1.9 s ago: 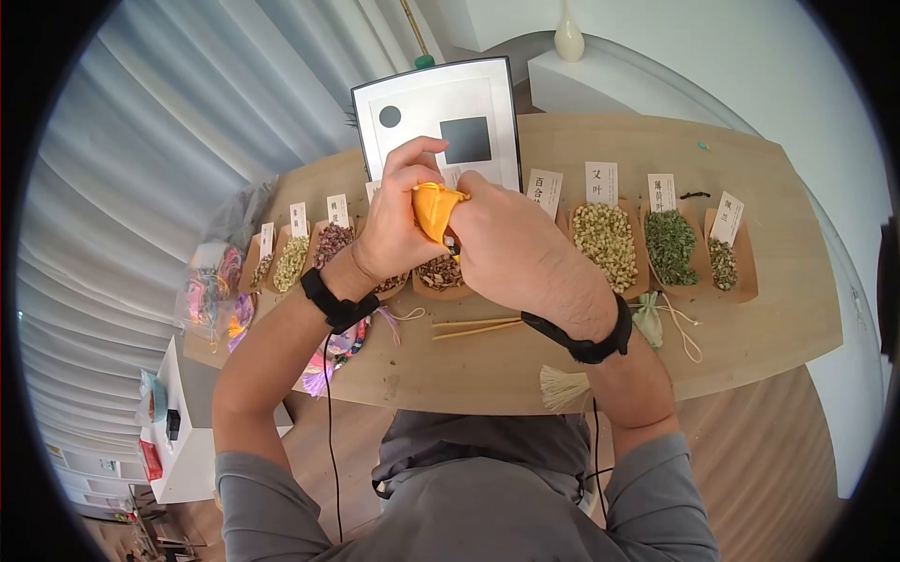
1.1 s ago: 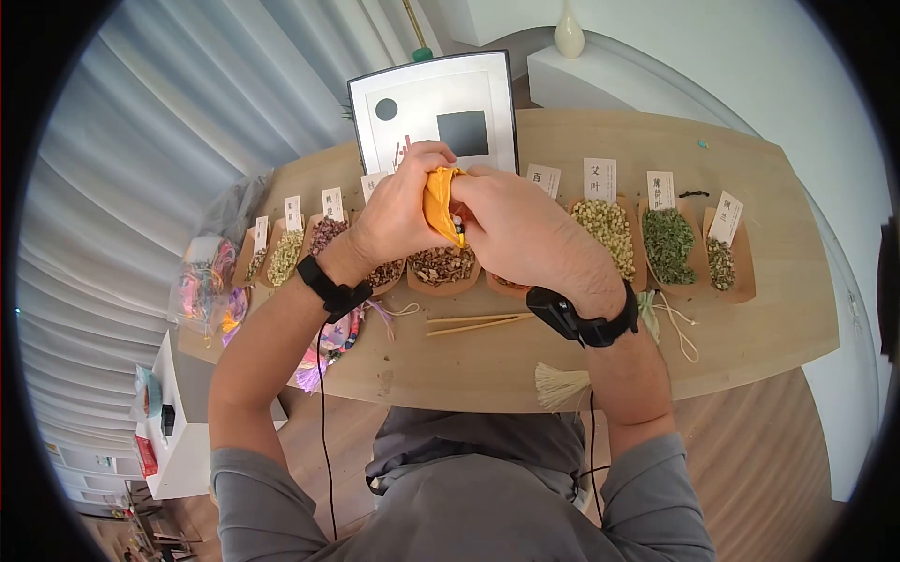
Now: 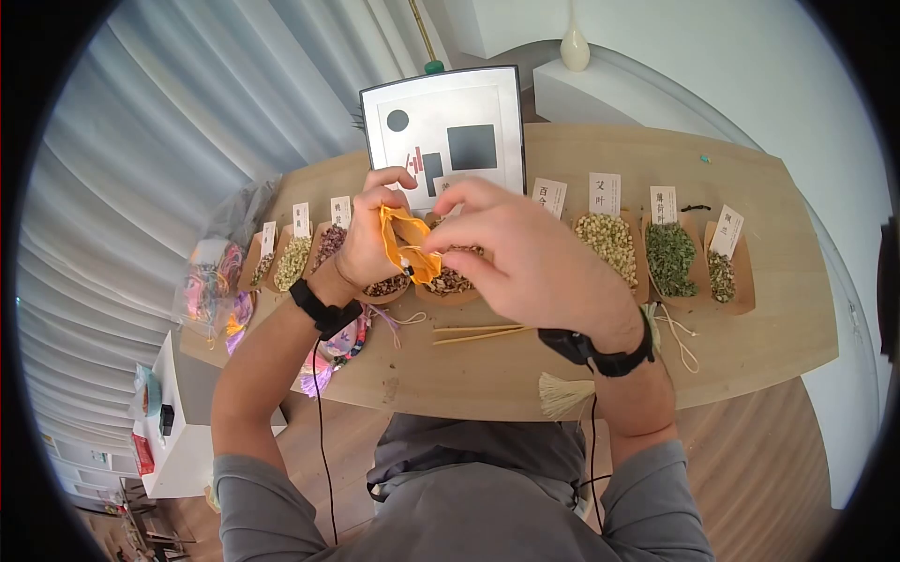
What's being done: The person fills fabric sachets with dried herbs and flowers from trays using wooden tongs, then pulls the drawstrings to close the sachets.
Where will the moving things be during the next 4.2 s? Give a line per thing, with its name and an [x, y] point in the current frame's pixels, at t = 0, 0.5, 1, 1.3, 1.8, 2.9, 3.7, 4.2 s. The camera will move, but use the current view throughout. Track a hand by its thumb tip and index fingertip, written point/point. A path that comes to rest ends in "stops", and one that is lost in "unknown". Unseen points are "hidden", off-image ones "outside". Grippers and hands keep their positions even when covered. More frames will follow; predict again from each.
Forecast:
yellow fabric sachet: [408, 243] [437, 238] [397, 254] [337, 303] [329, 369] [333, 322] stops
light green fabric sachet: [651, 323] [651, 323] [651, 323] [651, 323] [651, 323] [651, 323] [644, 357] [498, 245]
left hand: [433, 241]/[399, 200] [465, 256]/[432, 194] [373, 257]/[385, 235] [312, 311]/[320, 305] [331, 396]/[325, 377] [365, 387]/[347, 324] [470, 368]/[475, 340] [475, 256]/[488, 216]
right hand: [450, 251]/[447, 250] [446, 243]/[450, 233] [419, 243]/[415, 235] [392, 267]/[393, 249] [335, 370]/[348, 354] [419, 372]/[421, 354] [636, 375]/[655, 356] [533, 278]/[538, 216]

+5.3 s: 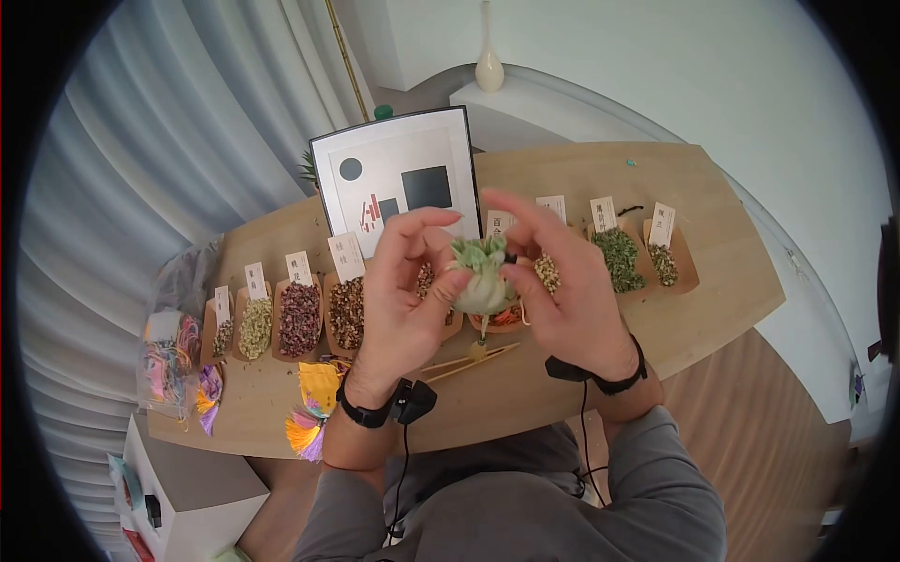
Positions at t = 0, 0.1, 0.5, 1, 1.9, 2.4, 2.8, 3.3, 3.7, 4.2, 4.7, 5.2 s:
light green fabric sachet: [482, 278] [479, 267] [474, 280] [511, 324] [589, 345] [591, 350] [641, 267] [634, 256] [629, 248] [629, 244] [626, 238] [656, 225]
left hand: [475, 273]/[457, 214] [456, 256]/[440, 207] [449, 283]/[448, 269] [491, 357]/[464, 333] [584, 366]/[585, 279] [606, 389]/[610, 327] [618, 291]/[647, 241] [614, 234]/[644, 229] [610, 226]/[638, 224] [605, 233]/[638, 222] [601, 224]/[634, 213] [636, 229]/[664, 203]
right hand: [512, 272]/[486, 201] [522, 259]/[503, 183] [501, 276]/[491, 257] [537, 351]/[546, 338] [614, 375]/[610, 355] [645, 372]/[644, 352] [669, 294]/[670, 294] [675, 273]/[677, 280] stops

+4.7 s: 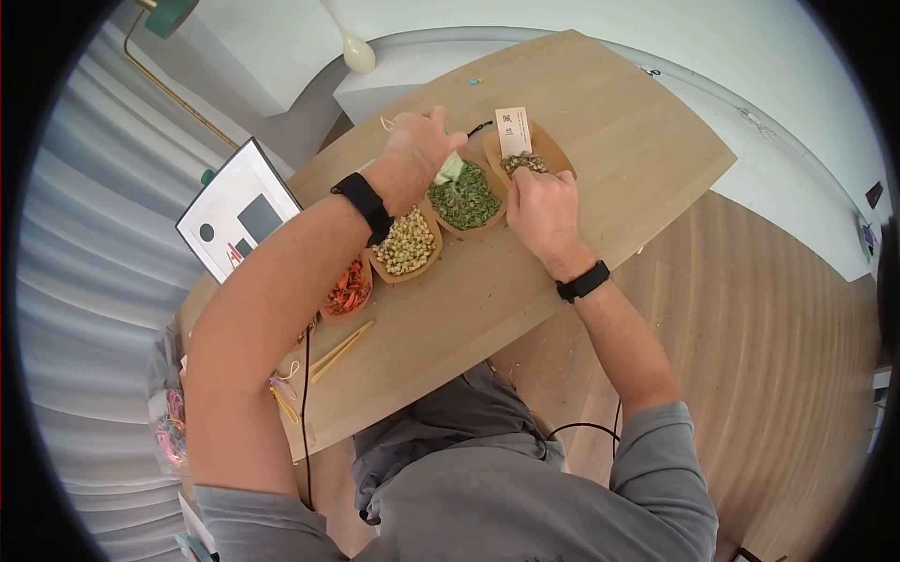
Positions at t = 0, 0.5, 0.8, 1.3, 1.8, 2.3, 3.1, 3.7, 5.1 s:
light green fabric sachet: [449, 169] [441, 144] [305, 211] [267, 339] [275, 347] [326, 300] [438, 136] [444, 148] [279, 239]
left hand: [408, 169]/[445, 139] [420, 161]/[431, 118] [339, 224]/[292, 167] [294, 329]/[223, 305] [305, 365]/[245, 303] [290, 255]/[313, 268] [428, 114]/[413, 112] [428, 123]/[429, 118] [246, 211]/[265, 218]
right hand: [516, 189]/[520, 197] [518, 186]/[521, 192] [516, 184]/[518, 190] [352, 294]/[327, 264] [310, 344]/[277, 339] [370, 304]/[313, 294] [467, 166]/[445, 158] [485, 174]/[450, 162] [423, 186]/[425, 170]

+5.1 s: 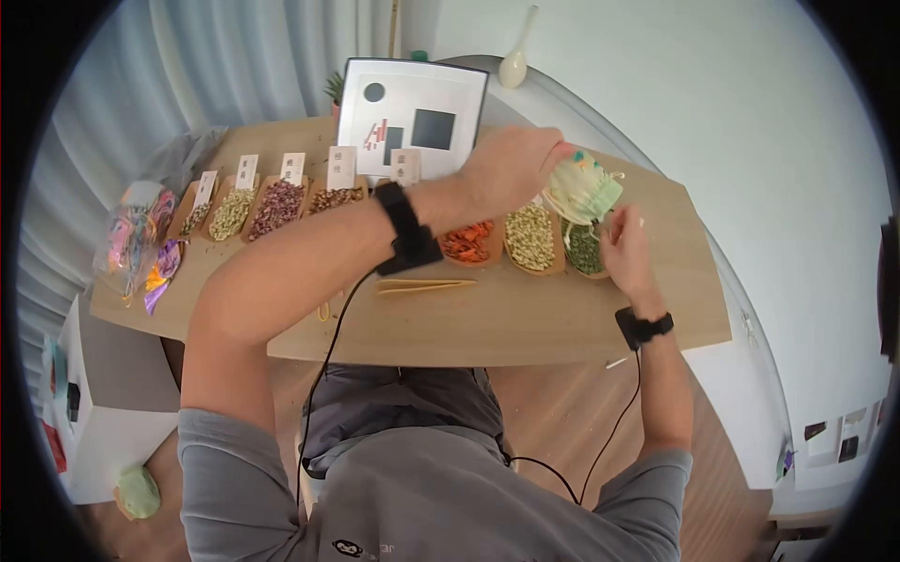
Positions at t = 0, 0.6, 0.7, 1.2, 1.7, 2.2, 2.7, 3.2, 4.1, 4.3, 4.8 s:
light green fabric sachet: [582, 190] [421, 242] [415, 267] [300, 293] [263, 277] [282, 280] stops
left hand: [573, 150]/[551, 159] [372, 283]/[372, 288] [353, 321]/[353, 317] [252, 336]/[254, 327] [250, 308]/[250, 285] [284, 335]/[277, 278] [285, 276]/[290, 253] [399, 270]/[407, 260] [402, 271]/[405, 254] [389, 268]/[398, 251] [397, 265]/[407, 256]
right hand: [600, 227]/[606, 219] [426, 218]/[421, 224] [414, 246]/[414, 251] [288, 280]/[301, 273] [283, 280]/[284, 264] [287, 328]/[289, 285] [298, 293]/[296, 271] [475, 265]/[470, 254] [485, 253]/[484, 236] [493, 246]/[493, 230] [493, 249]/[492, 228]

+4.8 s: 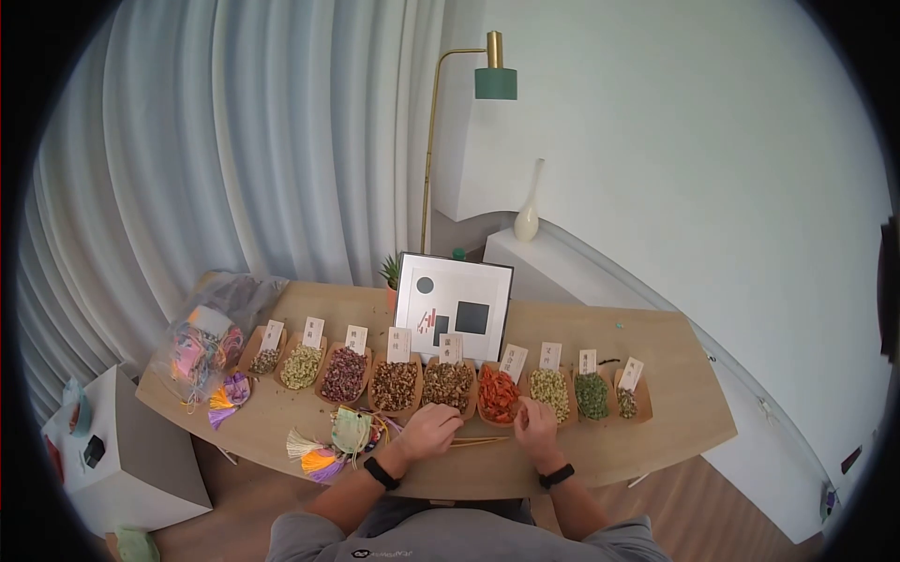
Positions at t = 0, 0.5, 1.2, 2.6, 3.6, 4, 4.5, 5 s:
bunch of pink and purple sachets: [374, 434] [374, 434] [374, 434] [374, 434] [374, 426] [374, 423] [332, 419] [326, 435]
left hand: [453, 428]/[461, 422] [451, 428]/[457, 422] [452, 428]/[457, 423] [452, 433]/[453, 430] [394, 405]/[389, 399] [371, 445]/[358, 425] [329, 437]/[332, 421] [333, 448]/[316, 428]

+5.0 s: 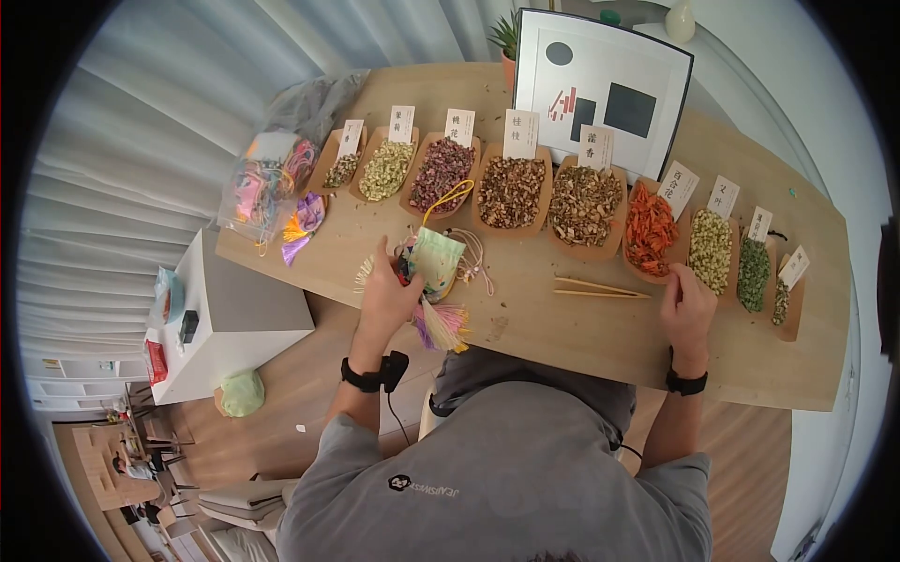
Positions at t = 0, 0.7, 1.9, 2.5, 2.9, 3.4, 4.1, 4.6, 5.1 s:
light green fabric sachet: [435, 260] [432, 264] [470, 317] [475, 326] [505, 324] [516, 326] [510, 314] [548, 321] [583, 351]
bunch of pink and purple sachets: [409, 264] [443, 280] [432, 261] [427, 259] [428, 257] [426, 258] stops
left hand: [418, 281]/[400, 252] [410, 261]/[402, 257] [453, 299]/[452, 284] [458, 284]/[456, 255] [448, 276]/[451, 252] [441, 273]/[448, 248] [476, 283]/[474, 278] [495, 323]/[501, 300] [563, 355]/[580, 339]
right hand: [675, 273]/[674, 266] [678, 274]/[677, 262] [496, 299]/[483, 279] [487, 327]/[477, 312] [527, 331]/[520, 318] [536, 329]/[527, 316] [527, 319]/[519, 307] [561, 339]/[563, 334] [590, 365]/[598, 364]

